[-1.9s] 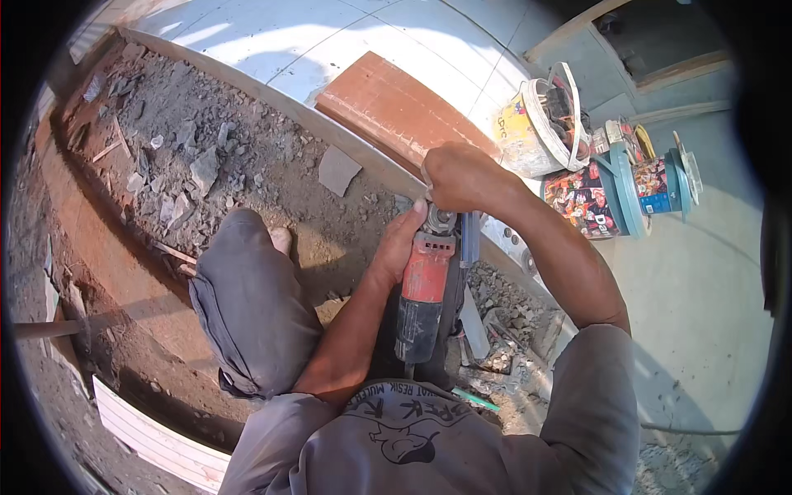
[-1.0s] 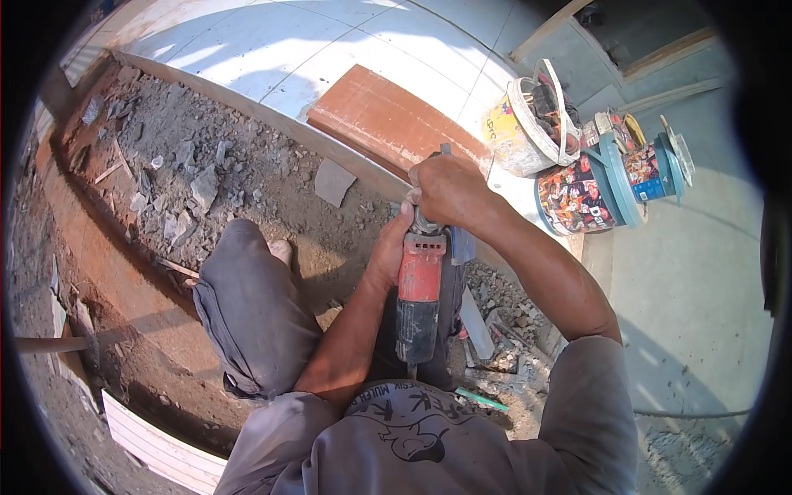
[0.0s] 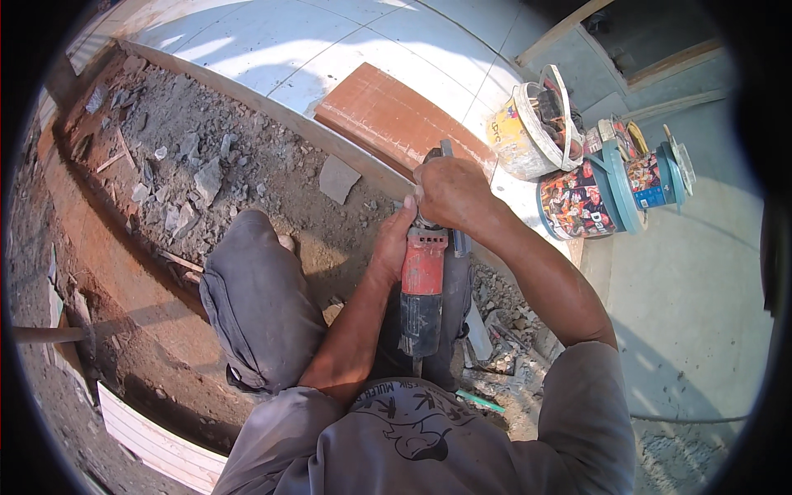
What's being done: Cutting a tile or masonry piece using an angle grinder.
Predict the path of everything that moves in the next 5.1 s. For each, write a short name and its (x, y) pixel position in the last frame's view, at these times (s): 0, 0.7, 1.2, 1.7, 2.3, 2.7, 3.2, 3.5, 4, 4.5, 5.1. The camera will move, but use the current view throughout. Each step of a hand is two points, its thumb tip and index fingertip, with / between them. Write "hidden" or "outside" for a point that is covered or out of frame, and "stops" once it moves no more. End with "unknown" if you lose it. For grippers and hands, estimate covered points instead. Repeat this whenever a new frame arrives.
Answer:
red and black angle grinder with blue guide plate: (423, 266) (435, 277) (437, 277) (436, 275) (434, 276) (434, 276) (436, 277) (437, 276) (435, 276) stops
left hand: (405, 197)/(431, 206) (421, 206)/(453, 216) (425, 204)/(454, 221) (423, 204)/(452, 216) (424, 203)/(450, 215) (423, 205)/(450, 214) (425, 206)/(451, 215) (426, 206)/(452, 219) (425, 203)/(453, 219) (424, 202)/(452, 218) (417, 205)/(445, 226)
right hand: (421, 189)/(428, 186) (438, 199)/(446, 194) (451, 204)/(451, 201) (437, 209)/(448, 200) (437, 202)/(444, 198) (441, 201)/(446, 195) (446, 208)/(449, 205) (444, 206)/(449, 204) (446, 203)/(444, 198) (452, 192)/(457, 194) (475, 156)/(473, 156)

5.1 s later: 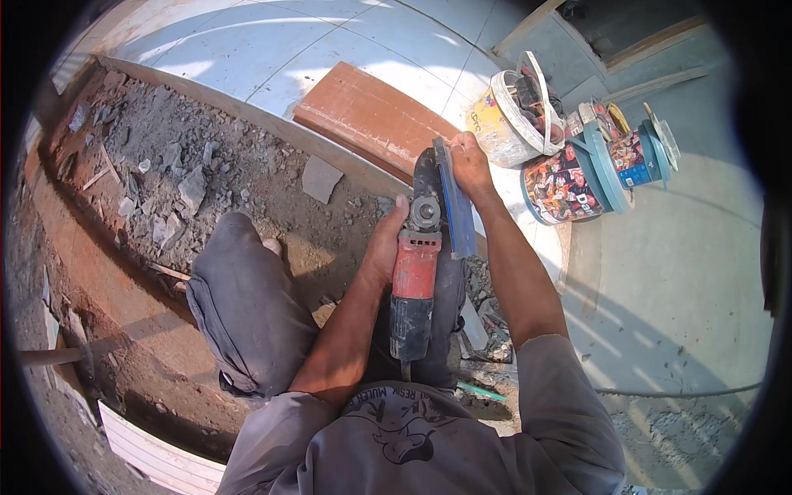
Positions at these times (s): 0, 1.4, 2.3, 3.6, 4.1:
right hand: (454, 145)/(453, 145) (471, 147)/(472, 144) (422, 193)/(425, 188) (413, 201)/(419, 190) (414, 198)/(423, 191)

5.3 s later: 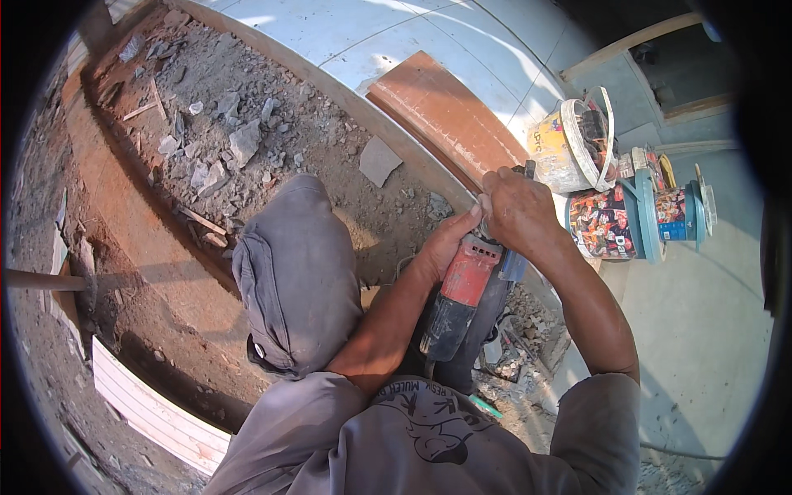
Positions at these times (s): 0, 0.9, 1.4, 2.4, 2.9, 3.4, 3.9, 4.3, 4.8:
right hand: (485, 198)/(495, 193) (489, 198)/(494, 193) (489, 206)/(490, 200) (486, 202)/(489, 199) (491, 204)/(492, 200) (473, 209)/(488, 199) (473, 210)/(487, 197) (476, 208)/(490, 197) (492, 192)/(500, 188)

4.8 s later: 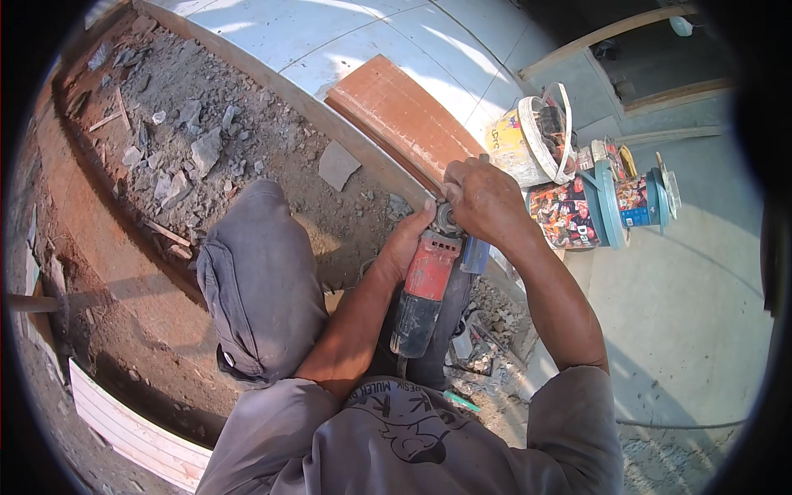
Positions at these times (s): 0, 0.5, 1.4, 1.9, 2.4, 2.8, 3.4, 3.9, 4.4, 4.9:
red and black angle grinder with blue guide plate: (431, 270) (429, 269) (430, 269) (429, 268) (426, 268) (421, 267) (397, 266) (393, 269) (415, 264) (420, 264)
left hand: (428, 202)/(457, 213) (429, 204)/(455, 209) (426, 199)/(454, 211) (425, 200)/(451, 213) (423, 201)/(451, 211) (413, 201)/(444, 211) (376, 193)/(408, 199) (368, 194)/(401, 200) (395, 195)/(426, 208) (409, 196)/(439, 210)
right hand: (451, 188)/(459, 185) (438, 199)/(447, 192) (438, 200)/(448, 191) (434, 204)/(446, 192) (432, 201)/(445, 191) (423, 203)/(435, 194) (472, 204)/(470, 201) (459, 194)/(462, 189) (471, 179)/(474, 181) (506, 176)/(502, 169)

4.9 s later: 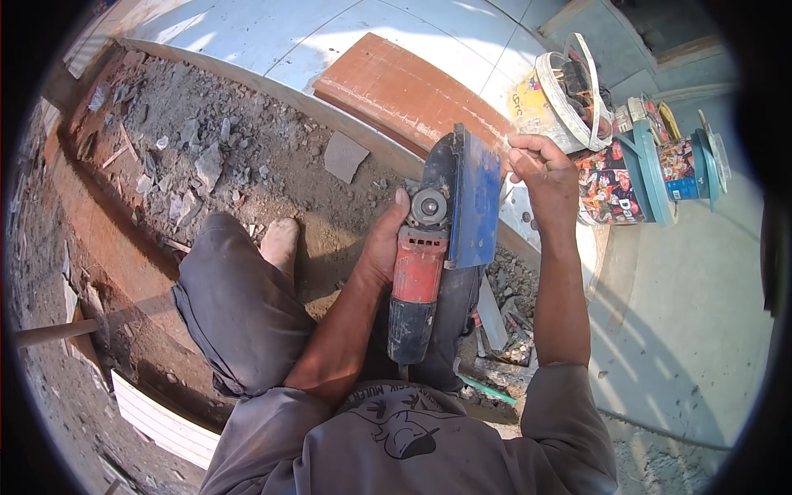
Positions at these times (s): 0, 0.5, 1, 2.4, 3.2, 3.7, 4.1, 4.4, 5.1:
red and black angle grinder with blue guide plate: (420, 266) (422, 265) (428, 267) (424, 267) (427, 266) (430, 268) (433, 269) stops
left hand: (398, 190)/(439, 201) (403, 190)/(441, 201) (410, 191)/(445, 200) (413, 192)/(444, 200) (416, 190)/(447, 199) (418, 190)/(447, 198) (429, 192)/(450, 201) stops
right hand: (514, 152)/(511, 143) (499, 164)/(497, 153) (441, 230)/(428, 218) (489, 123)/(491, 126) (502, 123)/(506, 122) (450, 234)/(434, 221) (447, 239)/(442, 232) (449, 242)/(443, 234) (454, 236)/(444, 228)

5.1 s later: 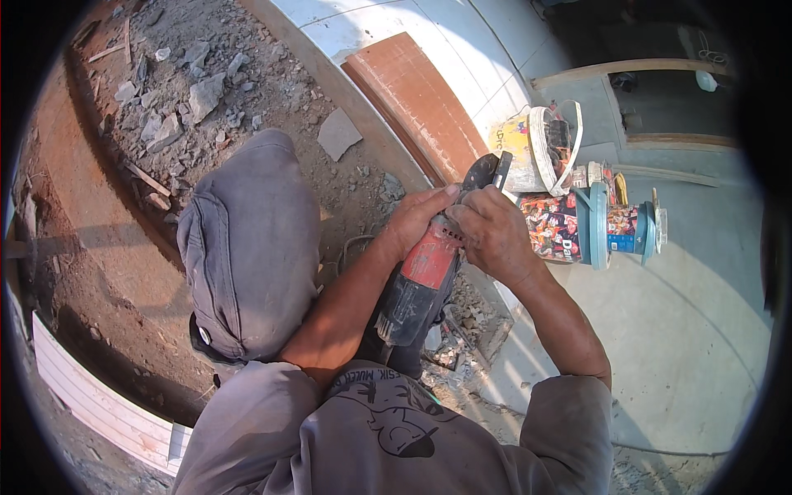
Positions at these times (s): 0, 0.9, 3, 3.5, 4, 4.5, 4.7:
red and black angle grinder with blue guide plate: (432, 259) (430, 257) (397, 250) (383, 244) (404, 249) (416, 251) (422, 253)
screwdriver with clear and red handle: hidden hidden (474, 225) (474, 225) (462, 220) (555, 226) (573, 224)
left hand: (450, 187)/(462, 201) (449, 187)/(464, 200) (401, 178)/(422, 180) (388, 166)/(417, 174) (403, 171)/(423, 184) (423, 181)/(442, 199) (431, 185)/(450, 205)
right hand: (464, 230)/(462, 221) (463, 229)/(458, 215) (422, 215)/(424, 208) (561, 228)/(562, 223) (443, 222)/(450, 232) (552, 238)/(555, 233) (574, 233)/(581, 224)

